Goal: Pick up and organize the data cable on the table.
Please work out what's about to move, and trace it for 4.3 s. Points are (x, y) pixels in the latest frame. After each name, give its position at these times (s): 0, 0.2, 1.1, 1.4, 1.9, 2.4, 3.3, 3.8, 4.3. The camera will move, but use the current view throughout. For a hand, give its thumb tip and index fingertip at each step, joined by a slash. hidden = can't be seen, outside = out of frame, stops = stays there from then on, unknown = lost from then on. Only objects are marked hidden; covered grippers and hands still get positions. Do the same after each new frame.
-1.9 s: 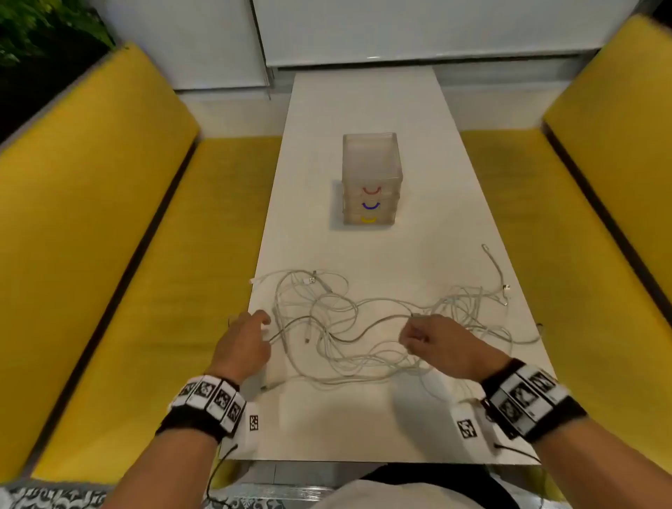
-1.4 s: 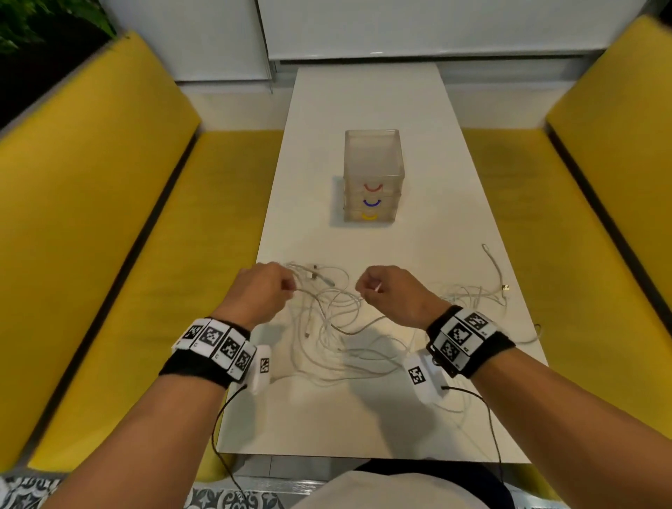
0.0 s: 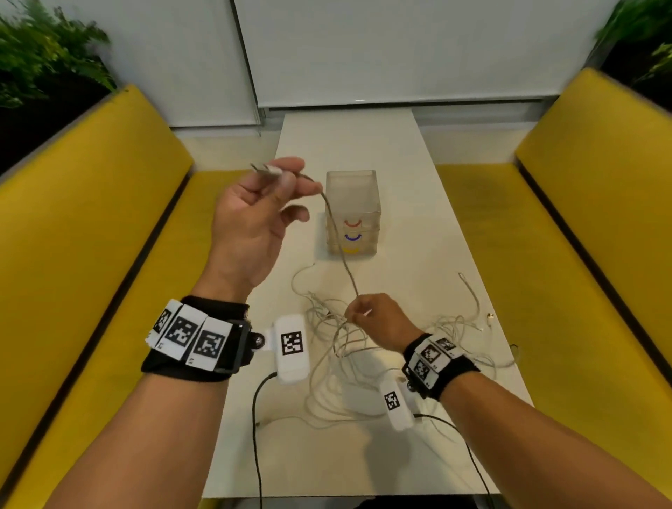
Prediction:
bunch of white and grey data cables: (341, 331) (331, 328) (340, 312) (339, 320) (336, 317) (338, 319) (343, 330) stops
left hand: (290, 179)/(301, 167) (262, 152)/(278, 148) (292, 199)/(307, 205) (316, 206)/(325, 217) (326, 228)/(335, 239) (294, 222)/(301, 208) (256, 203)/(287, 219) (268, 205)/(290, 236) (230, 205)/(247, 225)
right hand: (351, 314)/(346, 320) (337, 332)/(333, 339) (342, 236)/(329, 249) (346, 192)/(336, 196) (351, 238)/(348, 219) (336, 265)/(328, 277) (460, 109)/(438, 116) (363, 254)/(348, 242) (350, 273)/(351, 286)

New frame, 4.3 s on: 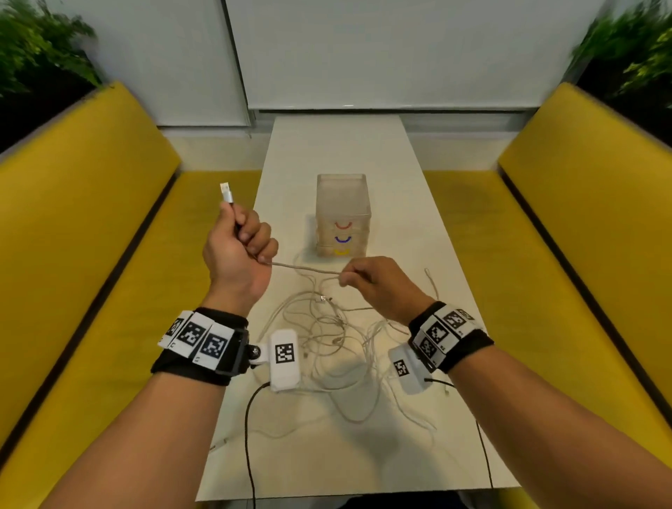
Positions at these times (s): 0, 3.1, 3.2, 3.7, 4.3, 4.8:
bunch of white and grey data cables: (334, 331) (345, 314) (343, 303) (340, 315) (333, 326) (342, 327)
left hand: (225, 205)/(242, 224) (258, 243)/(261, 259) (261, 240)/(264, 255) (297, 233)/(316, 228) (263, 202)/(281, 213) (188, 184)/(210, 192)
right hand: (342, 274)/(342, 287) (307, 366)/(302, 369) (316, 349)/(313, 358) (329, 238)/(333, 239) (323, 269)/(335, 283) (395, 298)/(413, 312)

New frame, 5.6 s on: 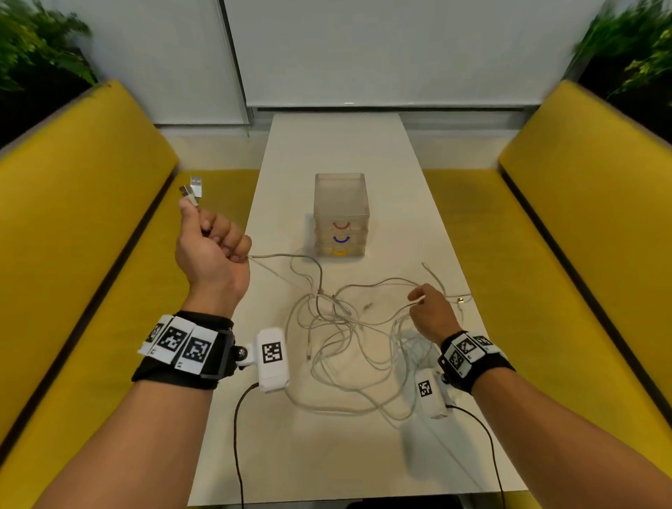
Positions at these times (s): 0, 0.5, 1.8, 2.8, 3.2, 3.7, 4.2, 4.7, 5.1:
bunch of white and grey data cables: (341, 331) (321, 316) (337, 316) (348, 319) (352, 329) (350, 325) (351, 321) (340, 317) (344, 318)
left hand: (182, 203)/(208, 230) (248, 258)/(253, 272) (276, 258)/(275, 259) (290, 237)/(303, 226) (295, 223)/(301, 222) (188, 171)/(199, 188) (176, 180)/(186, 201) (238, 190)/(243, 212) (144, 150)/(146, 172)
right hand: (418, 311)/(409, 301) (314, 273)/(308, 275) (329, 245)/(323, 233) (344, 274)/(332, 268) (349, 280)/(352, 288) (367, 307)/(395, 325) (380, 308)/(390, 320) (294, 249)/(287, 243) (330, 289)/(345, 311)

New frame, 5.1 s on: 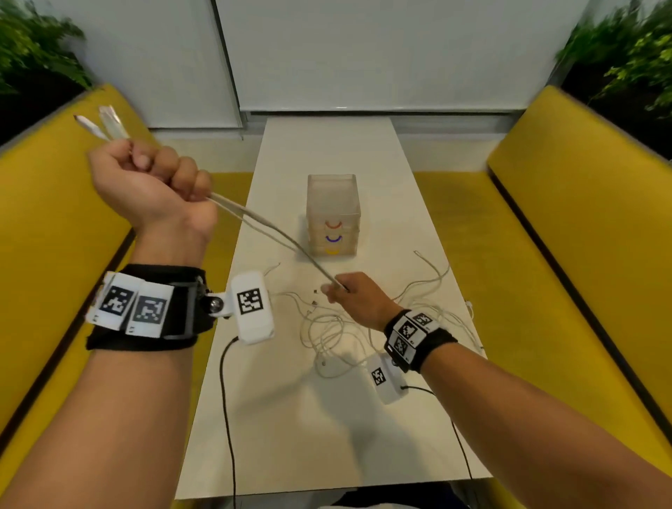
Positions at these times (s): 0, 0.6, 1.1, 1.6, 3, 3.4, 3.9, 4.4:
bunch of white and grey data cables: (334, 310) (321, 317) (327, 314) (340, 319) (312, 314) (299, 306) (318, 315) (338, 310)
left hand: (142, 149)/(145, 169) (181, 185)/(186, 201) (200, 197)/(204, 212) (216, 201)/(219, 216) (216, 215)/(217, 229) (226, 217)/(227, 230) (238, 227)/(237, 238) (244, 207)/(267, 230)
right hand: (321, 285)/(336, 305) (349, 324)/(331, 297) (369, 291)/(366, 289) (452, 316)/(463, 307) (348, 271)/(337, 265) (294, 316)/(296, 307) (326, 245)/(316, 247) (337, 239)/(318, 233)

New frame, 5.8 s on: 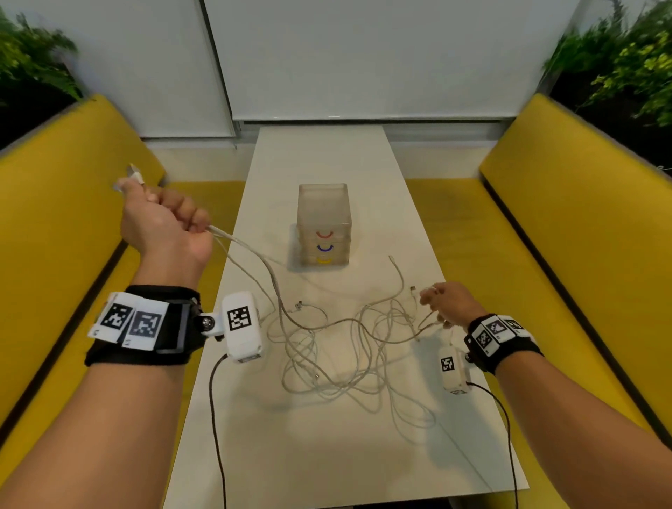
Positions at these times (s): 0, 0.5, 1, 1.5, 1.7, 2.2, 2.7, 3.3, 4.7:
bunch of white and grey data cables: (331, 336) (320, 344) (307, 334) (295, 324) (299, 329) (290, 324) (288, 337) (306, 330) (318, 335)
left hand: (123, 182)/(153, 203) (190, 207)/(213, 234) (249, 237)/(256, 252) (259, 251)/(265, 257) (259, 248)/(262, 266) (256, 244)/(269, 264) (243, 245)/(257, 265) (257, 246)/(277, 255) (257, 187)/(272, 213)
right hand: (424, 291)/(422, 305) (404, 308)/(395, 297) (307, 298)/(301, 291) (288, 326)/(285, 313) (287, 326)/(290, 321) (282, 327)/(285, 316) (288, 319)/(287, 317) (314, 254)/(310, 259) (304, 302)/(301, 301)

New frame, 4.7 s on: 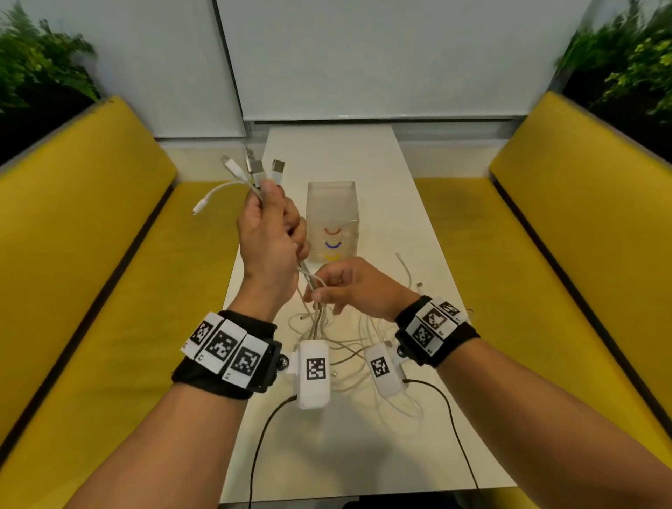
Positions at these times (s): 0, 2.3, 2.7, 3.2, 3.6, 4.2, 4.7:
bunch of white and grey data cables: (326, 325) hidden hidden (318, 314) (319, 330) (309, 344) (293, 331)

